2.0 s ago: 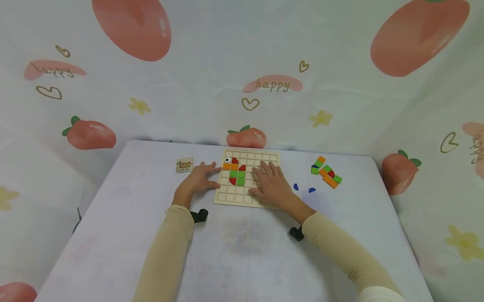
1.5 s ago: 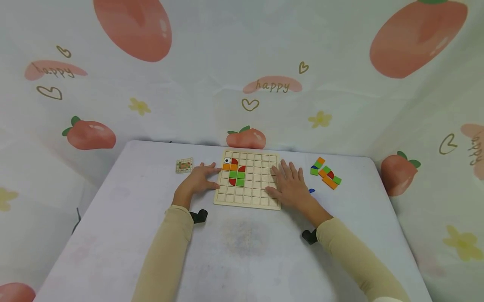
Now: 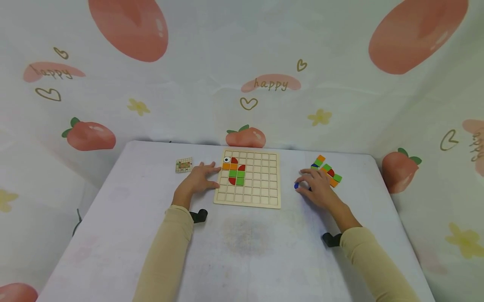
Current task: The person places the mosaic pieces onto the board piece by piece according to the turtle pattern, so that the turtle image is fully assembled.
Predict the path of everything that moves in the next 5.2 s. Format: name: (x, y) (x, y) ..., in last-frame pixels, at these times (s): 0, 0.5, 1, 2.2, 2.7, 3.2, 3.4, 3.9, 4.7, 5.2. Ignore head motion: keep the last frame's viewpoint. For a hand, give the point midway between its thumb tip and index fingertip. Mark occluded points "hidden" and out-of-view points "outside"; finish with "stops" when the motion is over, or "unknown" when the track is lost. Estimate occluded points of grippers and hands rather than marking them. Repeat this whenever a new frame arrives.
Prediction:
blue semicircle tile: (296, 185) (296, 181) (287, 177) (239, 188) stops
right hand: (296, 187) (294, 183) (284, 179) (236, 190) (236, 192) (236, 194) (236, 193) (240, 183) (271, 165) (296, 164)

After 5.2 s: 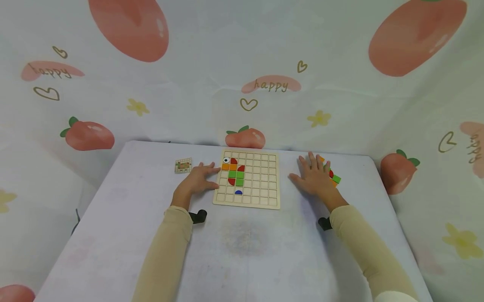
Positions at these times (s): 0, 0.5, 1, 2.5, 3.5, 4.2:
green square tile: (314, 171) (314, 171) (313, 173) (265, 165) (249, 168) (249, 168)
right hand: (295, 165) (311, 169) (312, 174) (262, 167) (246, 169) (248, 167)

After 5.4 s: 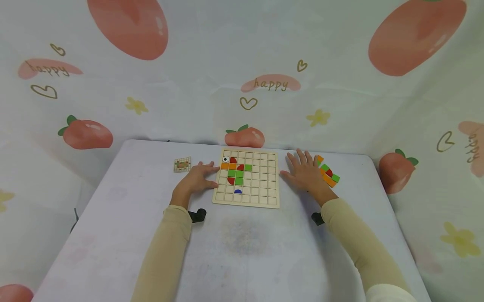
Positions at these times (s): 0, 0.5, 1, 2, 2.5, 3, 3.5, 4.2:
orange square tile: (319, 159) (319, 158) (320, 158) (320, 159) (320, 161) (311, 160) (293, 163) (260, 167)
right hand: (284, 163) (303, 161) (317, 158) (319, 161) (320, 162) (310, 159) (291, 163) (258, 169)

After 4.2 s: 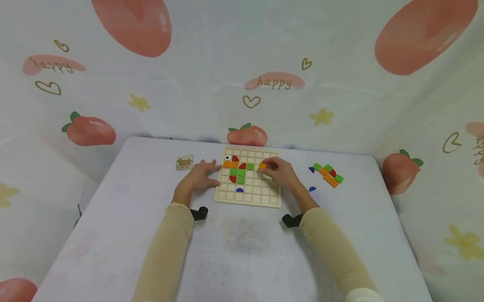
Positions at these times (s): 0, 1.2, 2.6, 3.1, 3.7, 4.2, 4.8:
orange square tile: (262, 166) (249, 173) stops
right hand: (260, 168) (245, 174) (256, 169) (276, 163) (307, 164) (317, 168) (319, 169)

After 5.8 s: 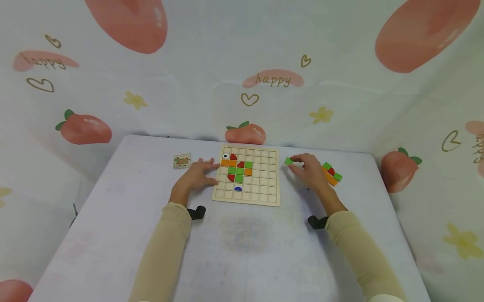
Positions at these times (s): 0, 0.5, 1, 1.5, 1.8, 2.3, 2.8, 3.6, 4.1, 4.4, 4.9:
green square tile: (289, 162) (268, 167) (249, 177) stops
right hand: (289, 163) (268, 169) (248, 179) (246, 181) (246, 181) (245, 182) (247, 176) unknown

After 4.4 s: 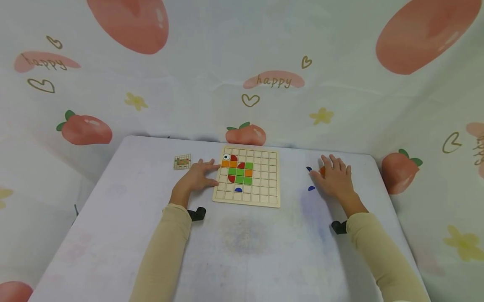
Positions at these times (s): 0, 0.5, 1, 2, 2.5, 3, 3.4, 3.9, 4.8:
green square tile: (328, 166) (328, 166) (328, 166) (312, 161) (290, 163) (269, 165) (259, 166) stops
right hand: (317, 164) (327, 166) (328, 168) (311, 163) (289, 164) (266, 166) (255, 166) stops

